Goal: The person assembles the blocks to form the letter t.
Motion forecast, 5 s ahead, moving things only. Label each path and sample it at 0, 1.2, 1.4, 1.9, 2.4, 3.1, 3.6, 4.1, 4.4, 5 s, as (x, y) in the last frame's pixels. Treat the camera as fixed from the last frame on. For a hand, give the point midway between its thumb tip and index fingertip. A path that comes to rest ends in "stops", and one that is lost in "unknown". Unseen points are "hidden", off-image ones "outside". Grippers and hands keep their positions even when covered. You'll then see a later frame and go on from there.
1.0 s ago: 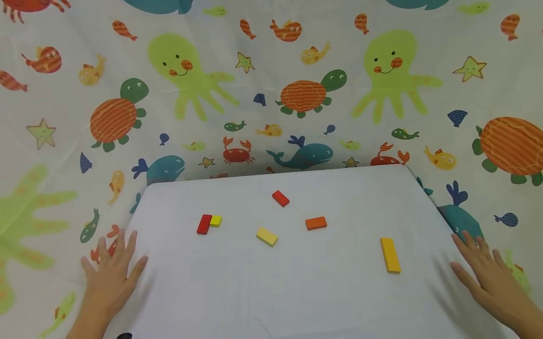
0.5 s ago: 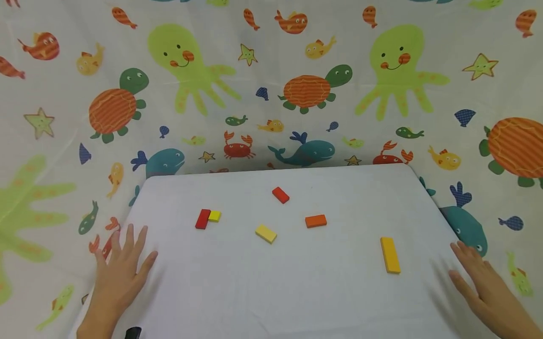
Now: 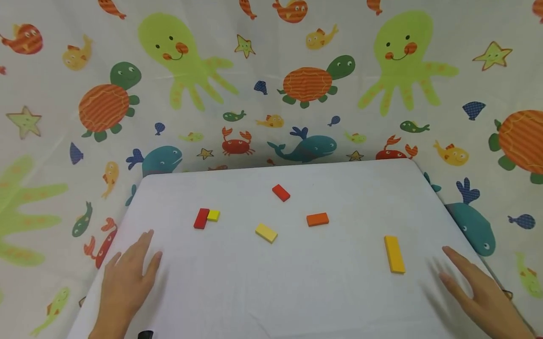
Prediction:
left hand: (150, 245) (247, 245) (262, 246) (292, 244) (309, 241) (331, 237) (342, 236) (350, 235) (353, 235) (362, 233)
right hand: (437, 260) (414, 263) (411, 263) (409, 263) (409, 262) (402, 261) (396, 261) stops

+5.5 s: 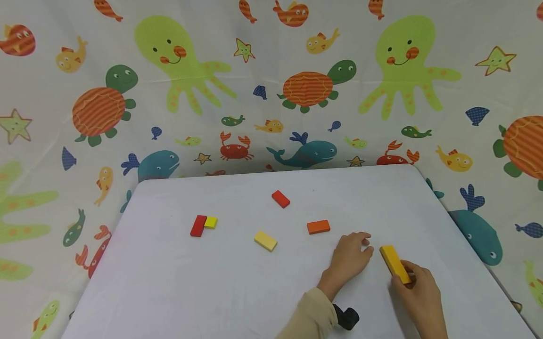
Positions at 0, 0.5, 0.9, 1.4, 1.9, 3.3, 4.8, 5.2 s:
long golden-yellow block: (395, 265) (392, 263) (387, 260) (381, 255) (369, 250) (327, 244) (285, 231) (281, 230)
left hand: (369, 244) (372, 245) (373, 246) (368, 242) (358, 237) (320, 231) (276, 220) (273, 219)
right hand: (397, 272) (393, 271) (388, 268) (381, 263) (369, 257) (327, 247) (284, 234) (281, 233)

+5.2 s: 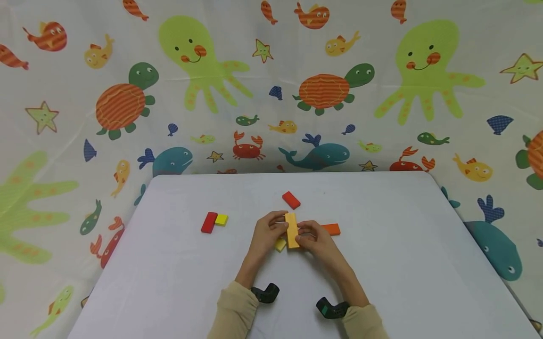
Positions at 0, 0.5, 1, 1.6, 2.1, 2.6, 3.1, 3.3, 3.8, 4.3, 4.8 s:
long golden-yellow block: (292, 231) (295, 237) (301, 238) (299, 237) (300, 238) (300, 239) (299, 240) stops
pale yellow rectangular block: (279, 244) (279, 244) hidden hidden (259, 235) stops
left hand: (284, 219) (287, 227) (293, 229) (284, 231) (277, 233) (284, 232) (292, 230) (293, 231) (293, 231) (292, 234) (293, 235)
right hand: (292, 234) (295, 238) (299, 239) (299, 239) (299, 240) (298, 241) (298, 238) (298, 238) (297, 243) stops

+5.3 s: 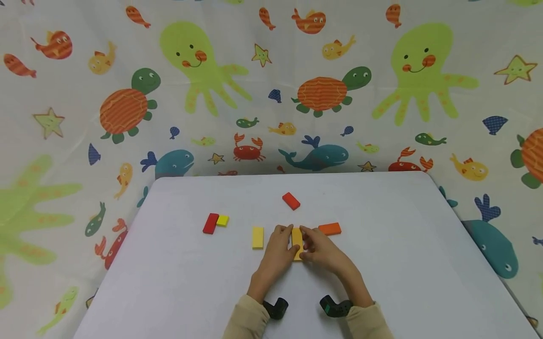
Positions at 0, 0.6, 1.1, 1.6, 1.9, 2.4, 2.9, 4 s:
orange block: (329, 229) (329, 229) (329, 229) (329, 229) (328, 229) (329, 229) (329, 229) (312, 227)
right hand: (295, 244) (298, 241) (309, 227) (323, 231) (325, 232) (324, 230) (323, 231) (304, 229)

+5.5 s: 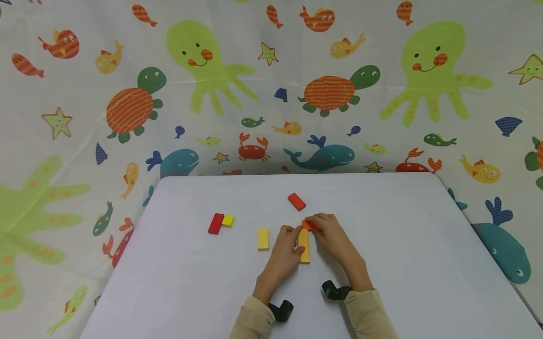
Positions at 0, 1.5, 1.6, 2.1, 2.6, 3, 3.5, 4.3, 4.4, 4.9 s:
left hand: (299, 239) (298, 239) (298, 239) (299, 239) (296, 235) (282, 228) (266, 229) (260, 235) stops

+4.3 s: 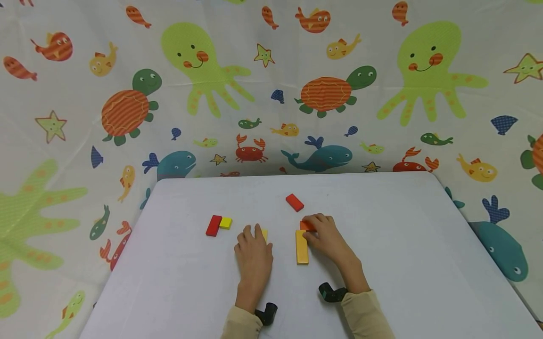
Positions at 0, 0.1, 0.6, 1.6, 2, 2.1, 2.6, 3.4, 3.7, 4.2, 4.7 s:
pale yellow rectangular block: (264, 238) (264, 238) (264, 238) (263, 237) (262, 236) (262, 236) (264, 235) (269, 234) (272, 232) (278, 232) (280, 234)
left hand: (258, 236) (258, 237) (258, 238) (257, 238) (255, 237) (256, 236) (258, 235) (267, 233) (271, 231) (277, 232) (280, 234)

